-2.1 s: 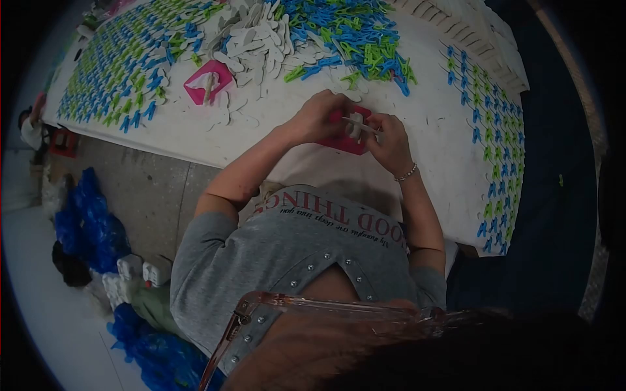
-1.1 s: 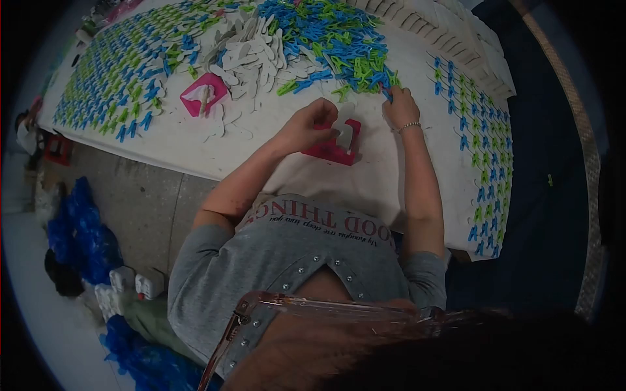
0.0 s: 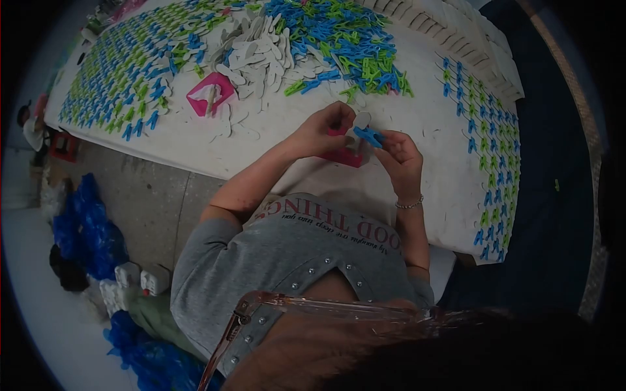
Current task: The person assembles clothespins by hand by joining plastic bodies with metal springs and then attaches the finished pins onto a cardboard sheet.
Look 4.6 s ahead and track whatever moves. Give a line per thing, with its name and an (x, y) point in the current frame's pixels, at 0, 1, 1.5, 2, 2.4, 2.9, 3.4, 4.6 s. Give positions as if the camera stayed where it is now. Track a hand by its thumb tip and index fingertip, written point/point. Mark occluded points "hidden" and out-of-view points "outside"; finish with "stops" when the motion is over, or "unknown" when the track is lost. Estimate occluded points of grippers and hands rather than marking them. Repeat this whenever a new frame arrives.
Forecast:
blue clothespin: (368, 136) (460, 124) stops
white cardboard strip: (359, 127) (460, 119) stops
white cardboard strip: hidden (343, 105) (343, 105) (343, 105) (342, 106) (337, 102) (347, 130) (358, 126)
left hand: (346, 142)/(351, 122) (320, 100)/(318, 90) (318, 100)/(317, 92) (315, 98)/(315, 91) (306, 92)/(305, 86) (330, 100)/(327, 88) (336, 119)/(339, 114) (349, 134)/(350, 122)
right hand: (377, 150)/(381, 133) (462, 126)/(458, 128) (462, 146)/(465, 150) (456, 143)/(466, 145) (359, 109)/(362, 105) (358, 118)/(366, 116) (359, 134)/(357, 127) (357, 137)/(360, 121)

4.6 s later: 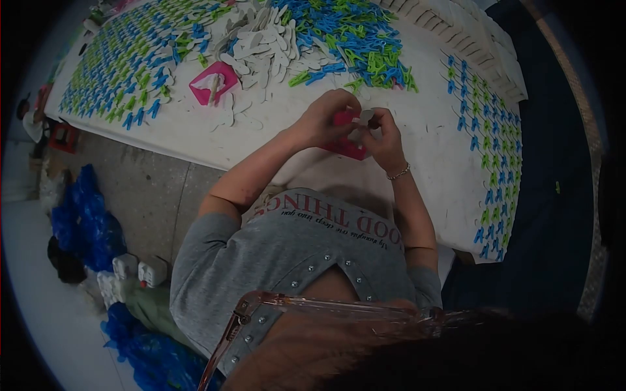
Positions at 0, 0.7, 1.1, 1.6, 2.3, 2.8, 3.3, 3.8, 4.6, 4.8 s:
green clothespin: hidden hidden hidden (371, 76) (362, 105) (369, 98) (448, 102) stops
white cardboard strip: (364, 117) (366, 130) (381, 127) (344, 86) (344, 93) (358, 89) (448, 98) stops
left hand: (354, 125)/(356, 114) (349, 132)/(350, 119) (366, 134)/(370, 123) (342, 107)/(338, 89) (345, 112)/(342, 91) (346, 113)/(348, 88) (337, 91)/(335, 72) (324, 80)/(321, 69) (322, 77)/(318, 68) (340, 84)/(335, 72)
right hand: (362, 129)/(365, 113) (375, 139)/(377, 127) (392, 131)/(392, 115) (375, 87)/(375, 76) (375, 118)/(382, 107) (377, 112)/(381, 103) (449, 102)/(447, 106) (416, 79)/(414, 89) (402, 94)/(408, 92) (389, 91)/(390, 91)

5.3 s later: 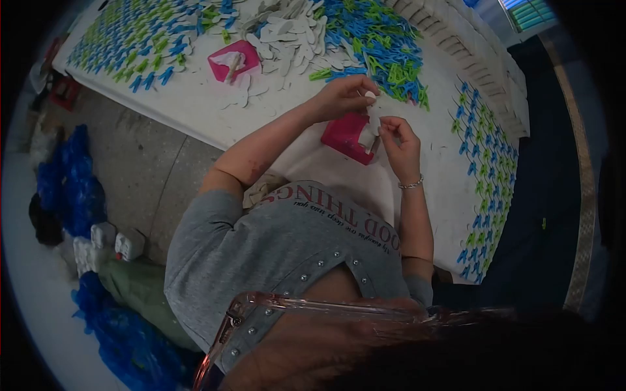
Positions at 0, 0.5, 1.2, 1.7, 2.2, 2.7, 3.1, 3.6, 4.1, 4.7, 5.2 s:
green clothespin: (372, 94) (372, 94) (372, 94) (372, 94) (372, 94) (372, 94) (370, 93) (397, 96) (383, 118) (378, 125) (470, 202)
white cardboard strip: (374, 113) (367, 125) (391, 133) (376, 121) (375, 138) (395, 136) (362, 83) (365, 85) (368, 101) (370, 110) (471, 196)
left hand: (371, 100)/(376, 98) (359, 112)/(363, 109) (370, 134)/(372, 131) (369, 122)/(379, 111) (360, 132)/(366, 121) (379, 142)/(385, 133) (356, 102)/(357, 82) (358, 105)/(364, 86) (360, 117)/(367, 97) (361, 124)/(373, 103) (353, 83)/(356, 68)
right hand: (382, 128)/(383, 119) (377, 134)/(378, 127) (397, 134)/(403, 122) (373, 135)/(379, 120) (385, 146)/(388, 134) (405, 140)/(409, 123) (381, 103)/(375, 93) (390, 108)/(400, 87) (389, 132)/(394, 122) (395, 133)/(396, 125) (470, 208)/(470, 207)

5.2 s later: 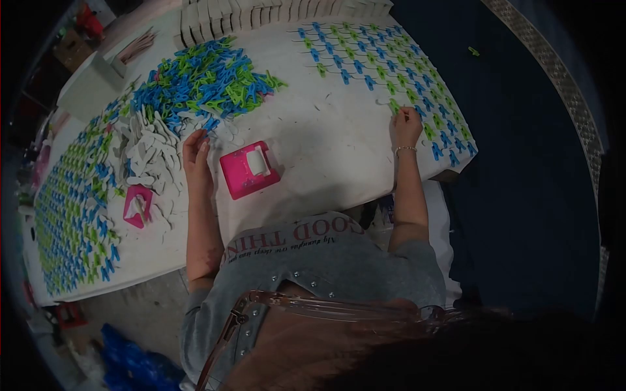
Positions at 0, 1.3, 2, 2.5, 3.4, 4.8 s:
blue clothespin: (420, 112) (420, 112) (420, 112) (420, 112) (420, 112) (424, 94)
white cardboard strip: hidden (417, 108) (417, 108) (417, 108) (417, 108) (423, 85)
left hand: (205, 144)/(198, 130) (206, 145)/(207, 138) (195, 146)/(197, 138) (196, 146)/(199, 139) (201, 148)/(203, 142) (206, 147)/(209, 142)
right hand: (400, 112)/(398, 111) (229, 131)/(235, 120) (260, 129)/(252, 123) (260, 124)/(254, 123) (270, 123)/(271, 121) (429, 102)/(430, 97)

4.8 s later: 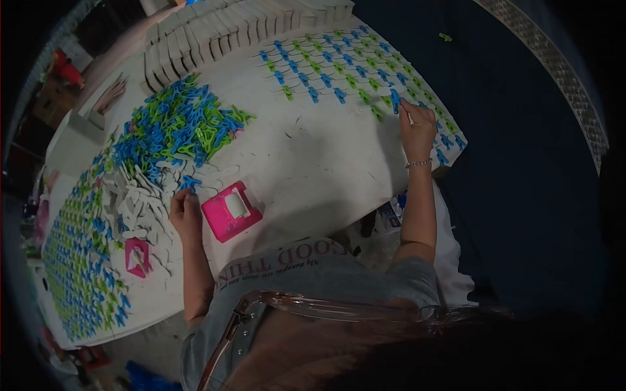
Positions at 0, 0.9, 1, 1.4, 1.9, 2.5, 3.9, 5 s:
blue clothespin: (395, 100) (361, 104) (342, 105) (241, 166) (235, 184) (245, 197) (245, 184) (405, 116)
white cardboard strip: (392, 90) (356, 92) (333, 95) (231, 160) (228, 176) (239, 195) (231, 188) (401, 111)
left hand: (186, 196)/(188, 190) (187, 196)/(187, 190) (180, 195)/(175, 187) (220, 186)/(204, 158) (218, 197)/(206, 177) (232, 210)/(225, 194) (233, 197)/(222, 180) (180, 202)/(175, 197)
right hand: (401, 108)/(401, 103) (370, 114)/(371, 104) (352, 119)/(352, 107) (258, 171)/(249, 168) (246, 190)/(238, 167) (254, 199)/(250, 187) (263, 189)/(259, 180) (410, 120)/(414, 119)

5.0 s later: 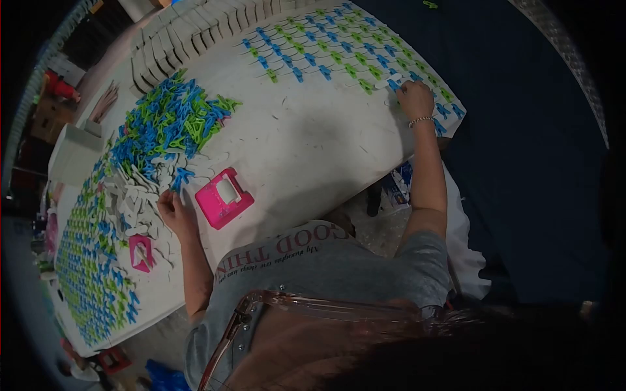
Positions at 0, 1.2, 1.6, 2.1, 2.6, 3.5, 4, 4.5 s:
white cardboard strip: hidden hidden hidden (211, 164) (211, 164) (207, 167) (204, 197) (205, 200)
left hand: (174, 194)/(169, 190) (176, 193)/(170, 190) (136, 217)/(122, 215) (140, 331)/(120, 334) (176, 387)/outside (133, 241)/(119, 241) (190, 193)/(188, 188) (195, 209)/(193, 204)
right hand: (400, 90)/(405, 89) (391, 90)/(397, 90) (389, 76)/(394, 77) (255, 150)/(258, 146) (243, 153)/(247, 151) (224, 159)/(222, 153) (220, 187)/(216, 183) (223, 189)/(216, 188)

